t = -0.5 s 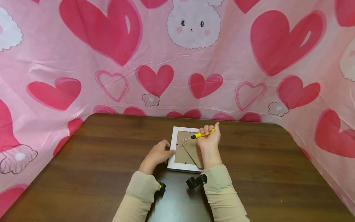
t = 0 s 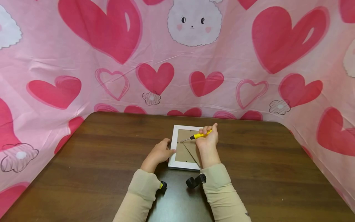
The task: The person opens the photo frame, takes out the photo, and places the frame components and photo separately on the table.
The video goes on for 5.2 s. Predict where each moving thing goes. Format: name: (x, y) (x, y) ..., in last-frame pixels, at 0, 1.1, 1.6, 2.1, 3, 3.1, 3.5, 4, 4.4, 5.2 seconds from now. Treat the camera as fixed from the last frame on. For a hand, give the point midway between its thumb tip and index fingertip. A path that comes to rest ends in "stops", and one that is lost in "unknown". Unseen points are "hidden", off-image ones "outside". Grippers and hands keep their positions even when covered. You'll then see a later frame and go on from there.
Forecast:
yellow-handled screwdriver: (197, 136) (194, 139) (194, 141) (194, 139) (192, 135) (191, 136) (188, 134) (181, 132) stops
right hand: (214, 126) (210, 134) (210, 135) (209, 133) (199, 126) (199, 127) (196, 124) (186, 120) (180, 119) (183, 118)

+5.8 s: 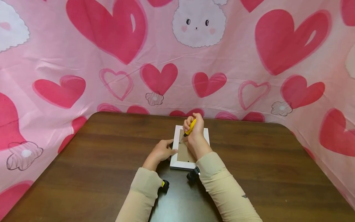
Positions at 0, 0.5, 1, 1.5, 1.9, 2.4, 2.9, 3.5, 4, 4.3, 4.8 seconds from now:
white photo frame: (187, 148) (187, 148) (187, 148) (187, 148) (187, 148) (192, 149) (192, 148) (193, 147) (195, 148) (196, 148) (199, 148)
yellow-handled screwdriver: (189, 130) (193, 128) (207, 122) (221, 124) (223, 131) (218, 133) (218, 134) (220, 134) (222, 134) (223, 135) (228, 138)
left hand: (177, 146) (176, 149) (172, 153) (170, 157) (171, 161) (172, 162) (172, 163) (173, 162) (174, 161) (174, 161) (173, 157)
right hand: (192, 118) (203, 113) (212, 108) (218, 111) (215, 123) (208, 129) (207, 130) (210, 131) (213, 132) (215, 133) (217, 135)

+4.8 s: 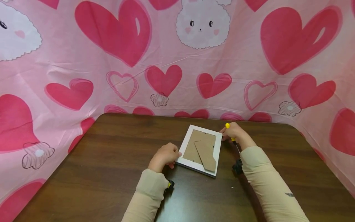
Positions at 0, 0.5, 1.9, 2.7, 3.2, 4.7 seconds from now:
yellow-handled screwdriver: (233, 139) (235, 141) (243, 150) (247, 154) (248, 155) (234, 140)
left hand: (178, 158) (176, 155) (178, 151) (177, 148) (176, 145) (179, 153)
right hand: (222, 136) (224, 137) (232, 145) (236, 151) (236, 152) (229, 148)

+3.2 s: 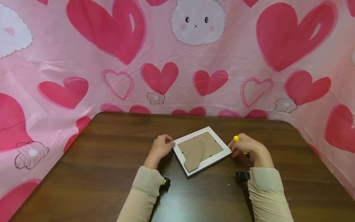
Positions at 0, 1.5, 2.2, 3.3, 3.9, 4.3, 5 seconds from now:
yellow-handled screwdriver: (245, 152) (231, 137) (234, 138) (234, 138) (232, 139) (241, 127) (222, 123)
left hand: (173, 143) (176, 151) (178, 147) (177, 152) (178, 152) (178, 148) (179, 151)
right hand: (232, 149) (226, 145) (228, 147) (229, 145) (228, 147) (232, 127) (224, 106)

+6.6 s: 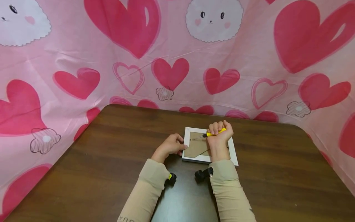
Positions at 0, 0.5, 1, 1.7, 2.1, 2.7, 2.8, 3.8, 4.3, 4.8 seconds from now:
yellow-handled screwdriver: (209, 134) (208, 136) (207, 136) (205, 135) (205, 134) (202, 132) (201, 132) (195, 128) (190, 113) (190, 112)
right hand: (224, 125) (223, 128) (221, 131) (218, 129) (219, 128) (213, 124) (212, 123) (201, 116) (190, 115) (191, 114)

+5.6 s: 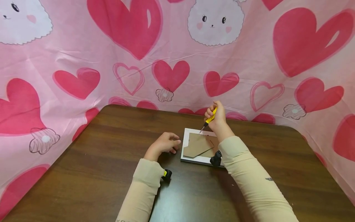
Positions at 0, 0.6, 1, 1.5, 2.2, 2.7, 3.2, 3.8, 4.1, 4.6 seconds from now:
white photo frame: (207, 147) (207, 147) (207, 147) (207, 147) (212, 146) (212, 146) (212, 146) (214, 147) stops
yellow-handled screwdriver: (209, 121) (230, 120) (247, 131) (248, 140) (243, 140) (243, 140) (246, 143) (250, 147) (252, 149) (252, 153)
left hand: (180, 143) (179, 155) (181, 160) (182, 160) (182, 163) (182, 162) (182, 160) (182, 155) (181, 154) (180, 152)
right hand: (214, 105) (233, 106) (239, 119) (235, 135) (230, 136) (230, 138) (232, 139) (237, 144) (238, 146) (239, 148)

